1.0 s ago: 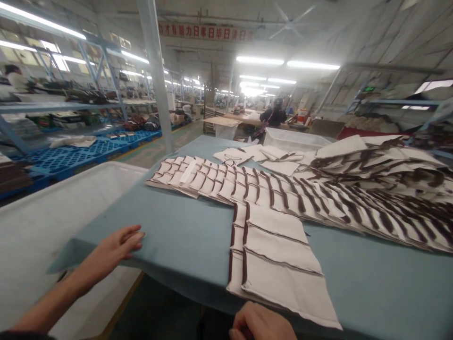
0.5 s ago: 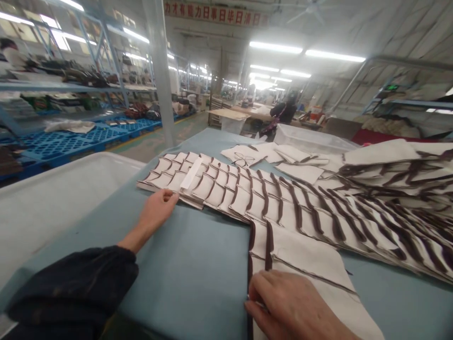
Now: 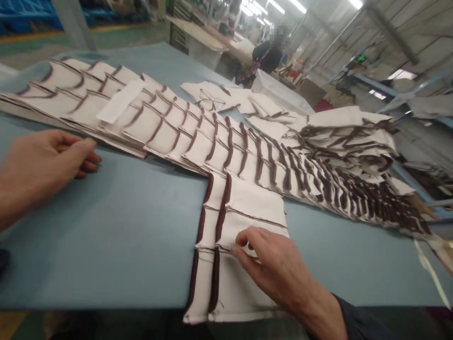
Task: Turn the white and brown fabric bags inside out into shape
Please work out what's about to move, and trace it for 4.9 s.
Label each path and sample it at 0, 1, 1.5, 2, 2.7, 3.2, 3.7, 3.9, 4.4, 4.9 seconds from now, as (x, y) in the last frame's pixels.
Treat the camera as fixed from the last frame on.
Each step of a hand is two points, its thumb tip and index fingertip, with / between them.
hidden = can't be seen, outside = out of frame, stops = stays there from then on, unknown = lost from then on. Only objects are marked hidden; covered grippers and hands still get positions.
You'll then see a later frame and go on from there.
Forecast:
white and brown fabric bag: (207, 247) (167, 272) hidden hidden hidden hidden hidden hidden hidden hidden
white and brown fabric bag: (253, 241) (254, 233) (267, 253) stops
right hand: (234, 244)/(237, 250) (265, 231)/(258, 233) unknown

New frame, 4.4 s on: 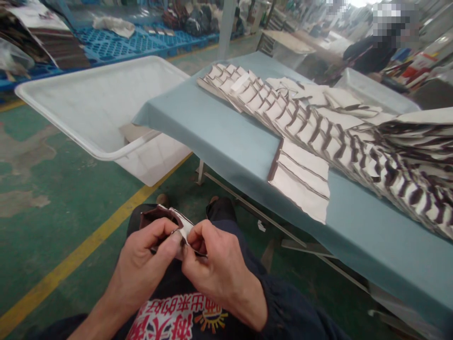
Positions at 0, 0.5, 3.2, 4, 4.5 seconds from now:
white and brown fabric bag: (177, 230) (170, 242) (223, 205) (178, 256) (165, 245)
white fabric strip: (241, 81) (241, 81) (225, 173) (180, 226) (173, 220)
left hand: (180, 233)/(179, 253) (181, 228)/(162, 255) (215, 174)/(229, 170) (189, 233)/(192, 252) (184, 240)/(194, 262)
right hand: (184, 252)/(189, 252) (175, 253)/(185, 250) (251, 166)/(241, 181) (218, 209)/(212, 210) (165, 227)/(163, 236)

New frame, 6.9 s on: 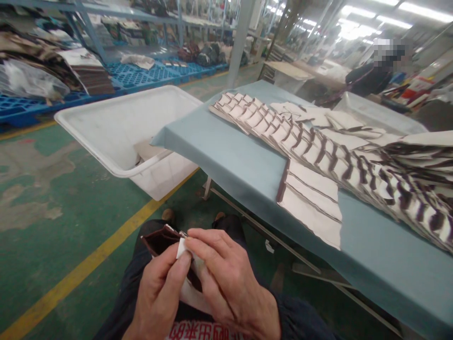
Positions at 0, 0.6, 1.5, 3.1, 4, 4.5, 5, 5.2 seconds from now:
white and brown fabric bag: (184, 272) (192, 278) (189, 273) (189, 269) (186, 270) (186, 270) (186, 267) (185, 265)
white fabric strip: (183, 249) (201, 247) (201, 261) (208, 258) (201, 272) stops
left hand: (187, 250)/(201, 249) (178, 251)/(186, 264) (179, 257)/(179, 278) unknown
right hand: (197, 269)/(178, 246) (198, 237)/(197, 241) (211, 252)/(216, 261) (197, 257)/(205, 260) (178, 263)/(200, 265) (177, 260)/(199, 264) stops

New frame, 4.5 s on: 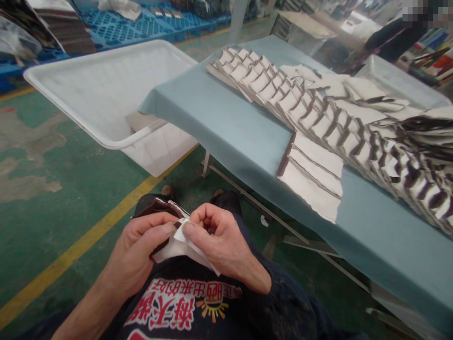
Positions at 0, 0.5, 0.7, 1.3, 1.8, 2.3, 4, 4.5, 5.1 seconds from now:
white and brown fabric bag: (176, 238) (176, 235) (176, 233) (172, 232) (171, 231) (173, 224) (183, 235) (180, 244) (176, 242)
white fabric strip: (191, 240) (191, 241) (191, 242) (195, 255) (192, 261) (192, 273) (188, 287) (193, 294) (161, 293)
left hand: (179, 223)/(182, 235) (181, 233)/(180, 239) (181, 230)/(182, 236) (177, 235)/(179, 244) (177, 231)/(172, 244) (190, 224)/(188, 224) (162, 232)/(181, 236) (167, 236)/(181, 232) (147, 229)/(161, 243)
right hand: (164, 228)/(190, 232) (166, 227)/(190, 233) (168, 227)/(189, 233) (160, 235)/(190, 233) (166, 217)/(191, 227) (167, 240)/(172, 199) (156, 251)/(193, 239) (158, 271)/(194, 250) (156, 264)/(175, 255)

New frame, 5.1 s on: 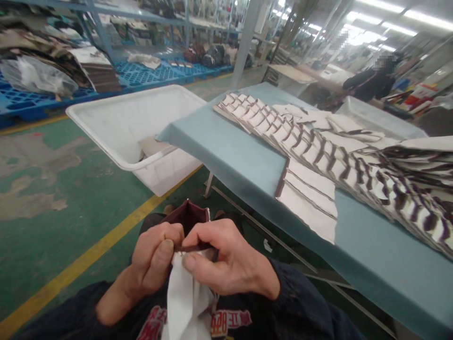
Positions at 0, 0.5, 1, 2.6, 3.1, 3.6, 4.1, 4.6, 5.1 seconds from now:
white and brown fabric bag: (193, 250) (193, 253) (195, 251) hidden (203, 268) (191, 249) (193, 227) (187, 253) (190, 260)
white fabric strip: (180, 295) (179, 305) (181, 305) hidden (250, 305) (166, 306) hidden hidden hidden
left hand: (170, 237)/(176, 254) (184, 238)/(158, 272) (185, 246)/(170, 272) unknown
right hand: (179, 266)/(193, 260) (189, 260)/(193, 261) (173, 244)/(202, 256) (234, 250)/(235, 255) (183, 211)/(180, 229) (237, 195)/(224, 208) (233, 211)/(238, 201) (168, 251)/(194, 228) (182, 243)/(204, 239)

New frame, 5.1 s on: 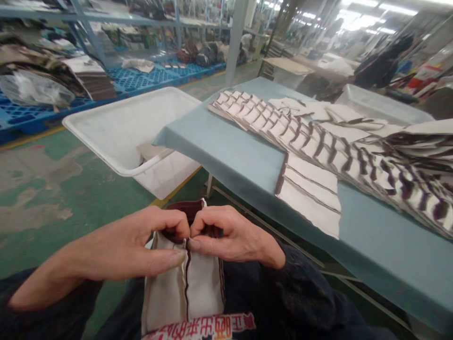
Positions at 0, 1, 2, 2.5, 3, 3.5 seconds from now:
white and brown fabric bag: (185, 269) (185, 273) (185, 271) (191, 262) (203, 262) (200, 256)
left hand: (175, 249)/(175, 251) (167, 248)/(189, 249) (167, 250)/(159, 275) (154, 224)/(162, 231) (201, 243)/(191, 249) (198, 231)/(194, 246)
right hand: (175, 253)/(200, 246) (177, 263)/(190, 250) (200, 246)/(212, 239) (191, 261)/(217, 246) (189, 253)/(209, 251) (202, 242)/(208, 243)

